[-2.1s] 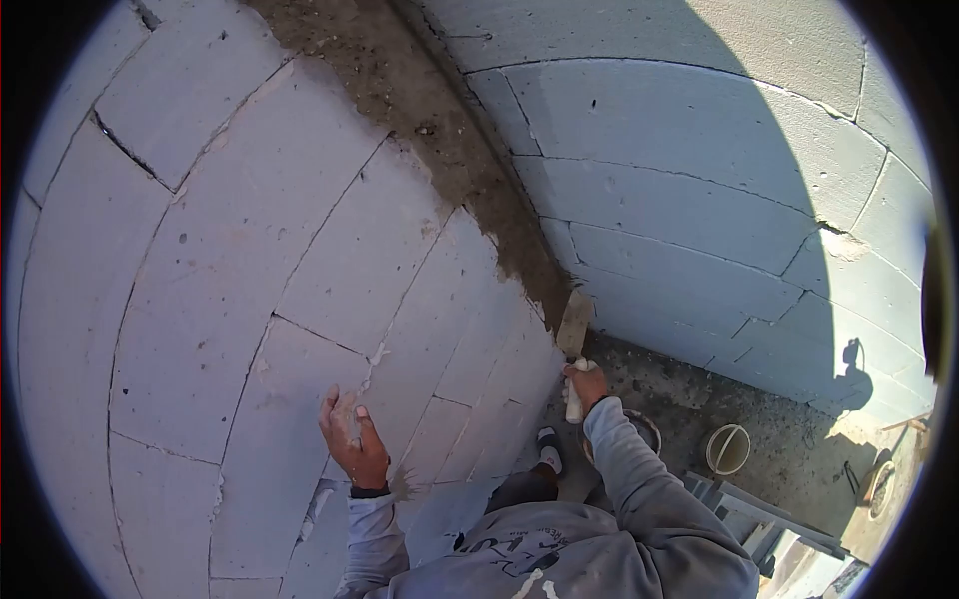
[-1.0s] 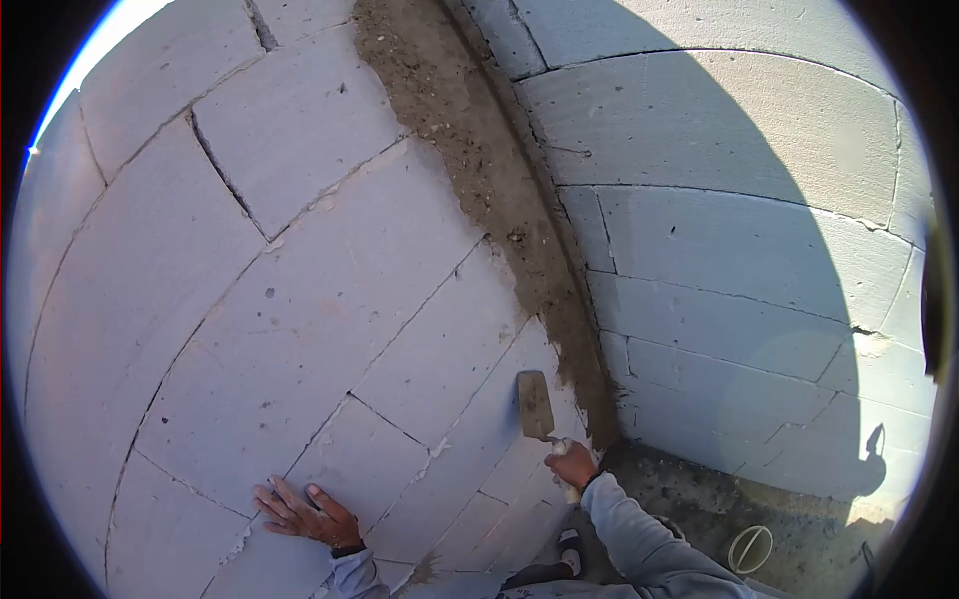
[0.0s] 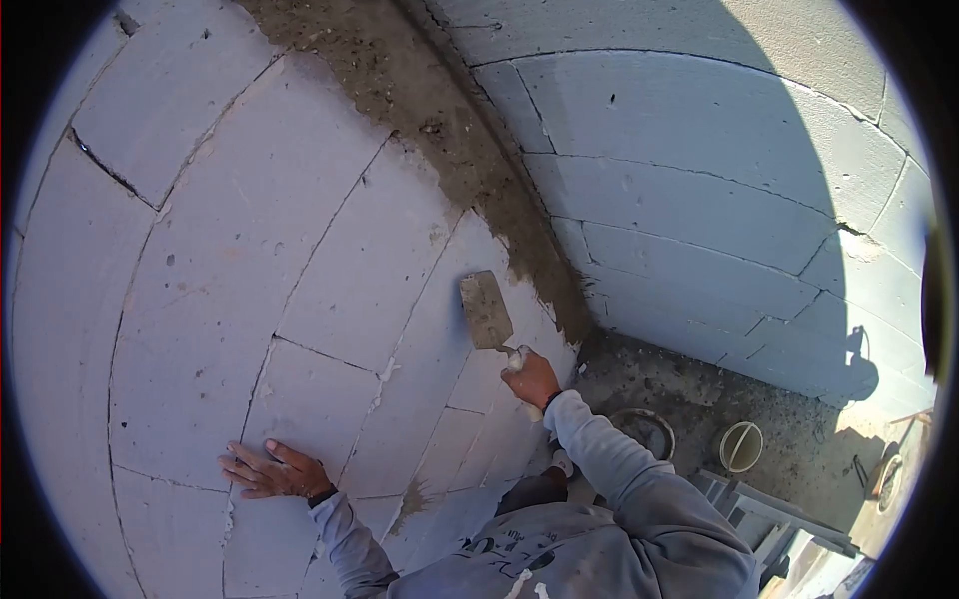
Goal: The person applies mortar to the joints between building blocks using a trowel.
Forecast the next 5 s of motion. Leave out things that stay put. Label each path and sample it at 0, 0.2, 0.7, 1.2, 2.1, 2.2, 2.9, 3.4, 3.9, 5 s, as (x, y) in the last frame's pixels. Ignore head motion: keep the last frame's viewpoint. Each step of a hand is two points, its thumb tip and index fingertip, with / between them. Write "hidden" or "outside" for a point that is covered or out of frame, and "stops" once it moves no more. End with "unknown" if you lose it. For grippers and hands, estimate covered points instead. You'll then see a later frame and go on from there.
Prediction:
steel trowel with pale wooden handle: (490, 328) (522, 332) (431, 196) (460, 258) (650, 450) (652, 445) (636, 447) (615, 349) (655, 311) (455, 176)
left hand: (267, 444)/(231, 445) (267, 442)/(230, 443) (268, 438)/(231, 444) (270, 438)/(233, 444) (525, 468)/(524, 458) (518, 470)/(516, 462) (534, 481)/(530, 478) (505, 472)/(501, 461) (459, 499)/(459, 485) (466, 503)/(470, 493)
right hand: (504, 370)/(516, 355) (523, 374)/(534, 359) (458, 241)/(478, 229) (472, 301)/(486, 294) (639, 464)/(645, 467) (640, 460)/(645, 463) (633, 475)/(638, 472) (605, 402)/(597, 380) (549, 310)/(589, 304) (425, 178)/(422, 186)

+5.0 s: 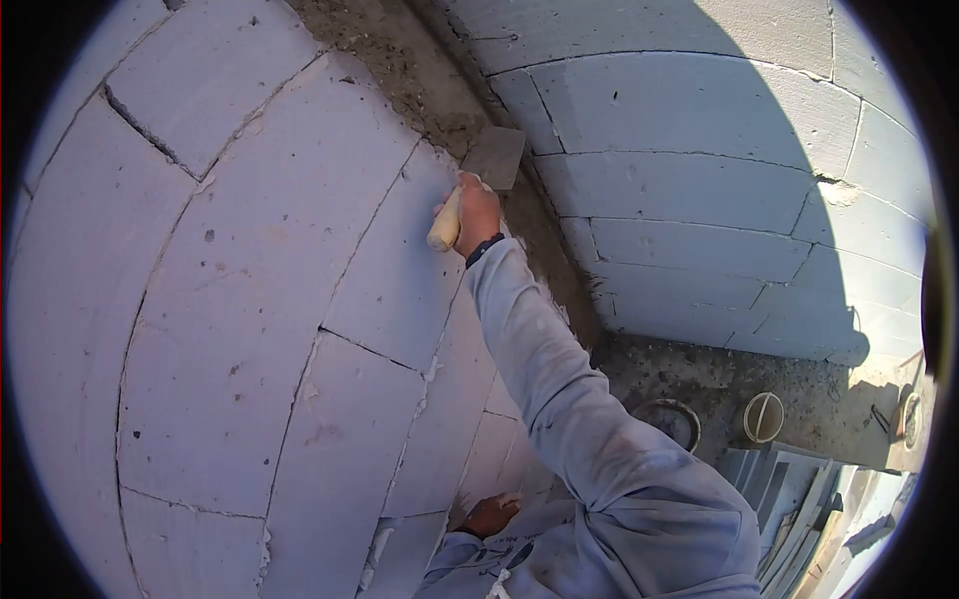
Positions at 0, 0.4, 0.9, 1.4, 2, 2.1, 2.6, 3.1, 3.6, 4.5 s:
steel trowel with pale wooden handle: (489, 169) (450, 158) (524, 170) (537, 259) (499, 190) (521, 207) (501, 180) (478, 158) (462, 170) (490, 173)
left hand: (519, 505)/(520, 497) (518, 508)/(518, 500) (504, 512)/(506, 500) (489, 473)/(490, 451) (334, 411)/(330, 399) (334, 409)/(330, 398) (333, 411)/(328, 400) (334, 410)/(329, 400) stops
right hand: (463, 171)/(457, 181) (445, 174)/(437, 182) (462, 226)/(502, 206) (513, 278)/(520, 287) (512, 209)/(522, 224) (523, 221)/(531, 237) (488, 185)/(486, 198) (456, 165)/(457, 183) (454, 200)/(452, 213) (444, 245)/(463, 218)

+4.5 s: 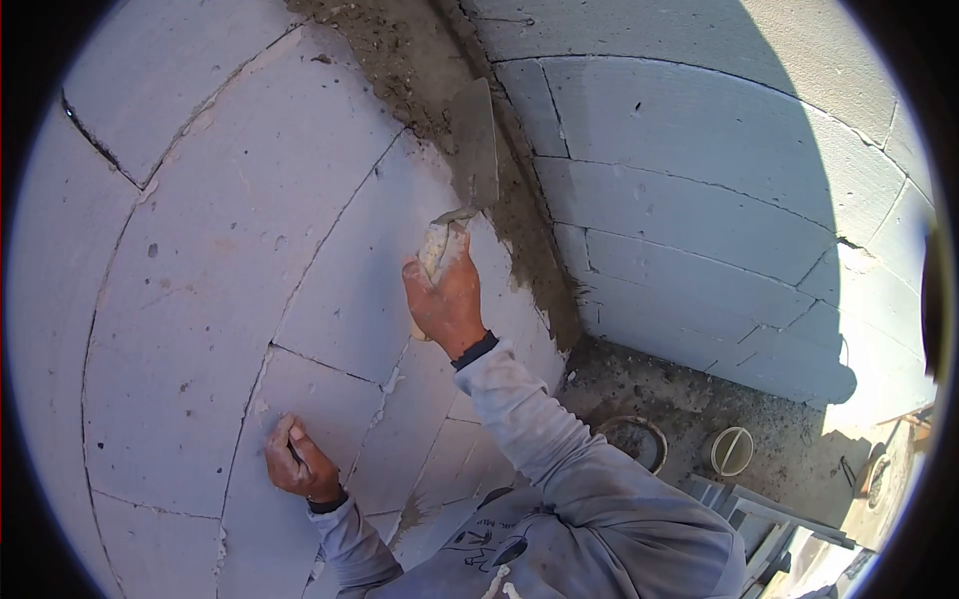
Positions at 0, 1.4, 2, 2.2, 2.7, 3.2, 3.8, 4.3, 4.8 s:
steel trowel with pale wooden handle: (475, 183) (352, 189) (357, 231) (500, 254) (503, 226) (475, 191) (530, 244) (502, 223) (526, 237)
right hand: (410, 263)/(438, 231) (398, 210)/(401, 248) (409, 258)/(408, 286) (497, 278)/(487, 294) (493, 244)/(492, 253) (467, 221)/(468, 231) (509, 249)/(502, 256) (496, 243)/(495, 251) (499, 238)/(496, 244)

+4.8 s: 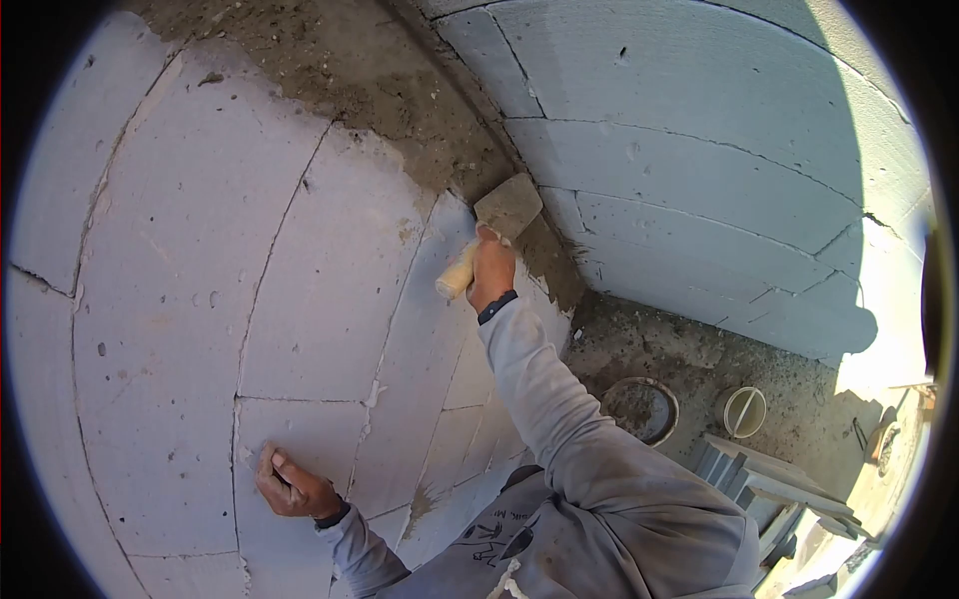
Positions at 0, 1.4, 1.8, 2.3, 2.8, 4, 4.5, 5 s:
steel trowel with pale wooden handle: (501, 219) (433, 188) (408, 172) (432, 172) (441, 170) (471, 180) (545, 260) (483, 212)
right hand: (469, 224)/(467, 230) (452, 253)/(476, 243) (440, 236)/(463, 224) (454, 239)/(476, 226) (463, 235)/(486, 220) (489, 246)/(510, 239) (522, 280)/(522, 285) (489, 278)/(499, 275)

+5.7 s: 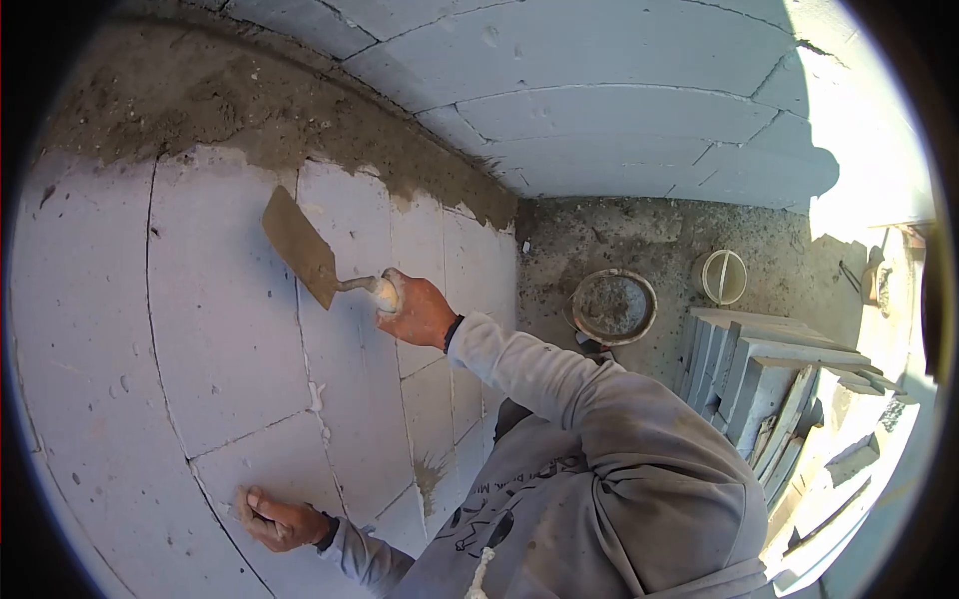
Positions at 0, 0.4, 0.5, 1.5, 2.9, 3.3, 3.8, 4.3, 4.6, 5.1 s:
steel trowel with pale wooden handle: (315, 268) (614, 344) (635, 355) (535, 256) (528, 250) (535, 234) (536, 231) (596, 286) (634, 305) (622, 307)
left hand: (247, 501)/(247, 491) (425, 401)/(427, 385) (458, 380)/(462, 368) (532, 391)/(526, 385) (520, 359)/(515, 355) (517, 347)/(512, 343) (518, 348)/(513, 344) (531, 373)/(526, 371) (535, 380)/(531, 377) (539, 383)/(533, 383)
right hand: (385, 318)/(391, 289) (601, 372)/(610, 365) (620, 381)/(632, 376) (532, 277)/(542, 273) (522, 268)/(525, 272) (523, 247)/(526, 251) (523, 247)/(525, 249) (588, 312)/(595, 306) (636, 335)/(641, 328) (620, 333)/(624, 328)

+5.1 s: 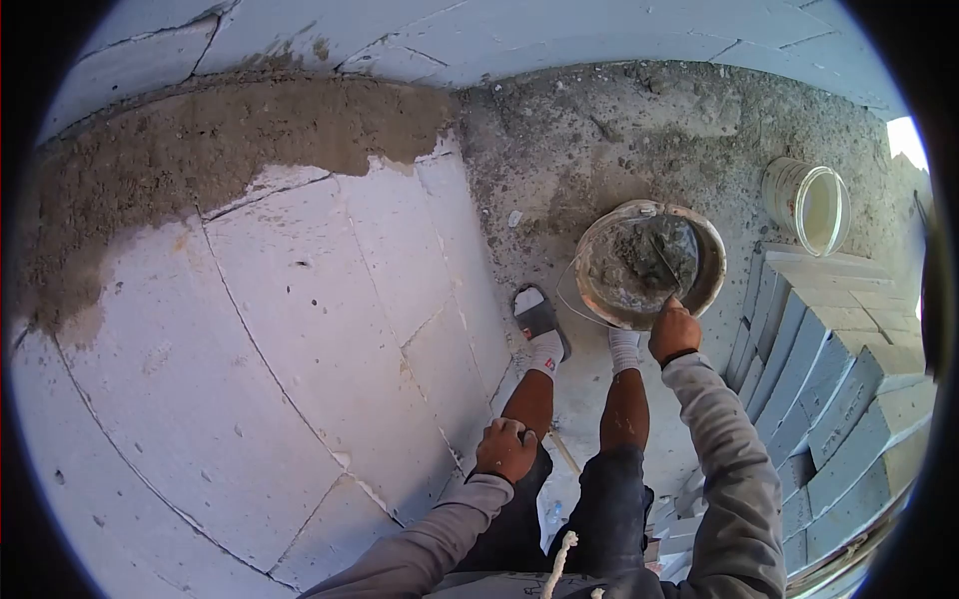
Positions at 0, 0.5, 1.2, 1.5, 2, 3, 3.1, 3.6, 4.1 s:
steel trowel with pale wooden handle: (668, 270) (652, 259) (651, 272) (692, 246) (677, 261) (652, 278) (663, 288) (636, 295) (591, 176)
right hand: (667, 322)/(673, 310) (650, 313)/(656, 307) (647, 330)/(659, 317) (687, 301)/(698, 292) (678, 319)/(687, 307) (656, 326)/(660, 327) (666, 346)/(669, 344) (631, 369)/(629, 354) (550, 235)/(553, 225)

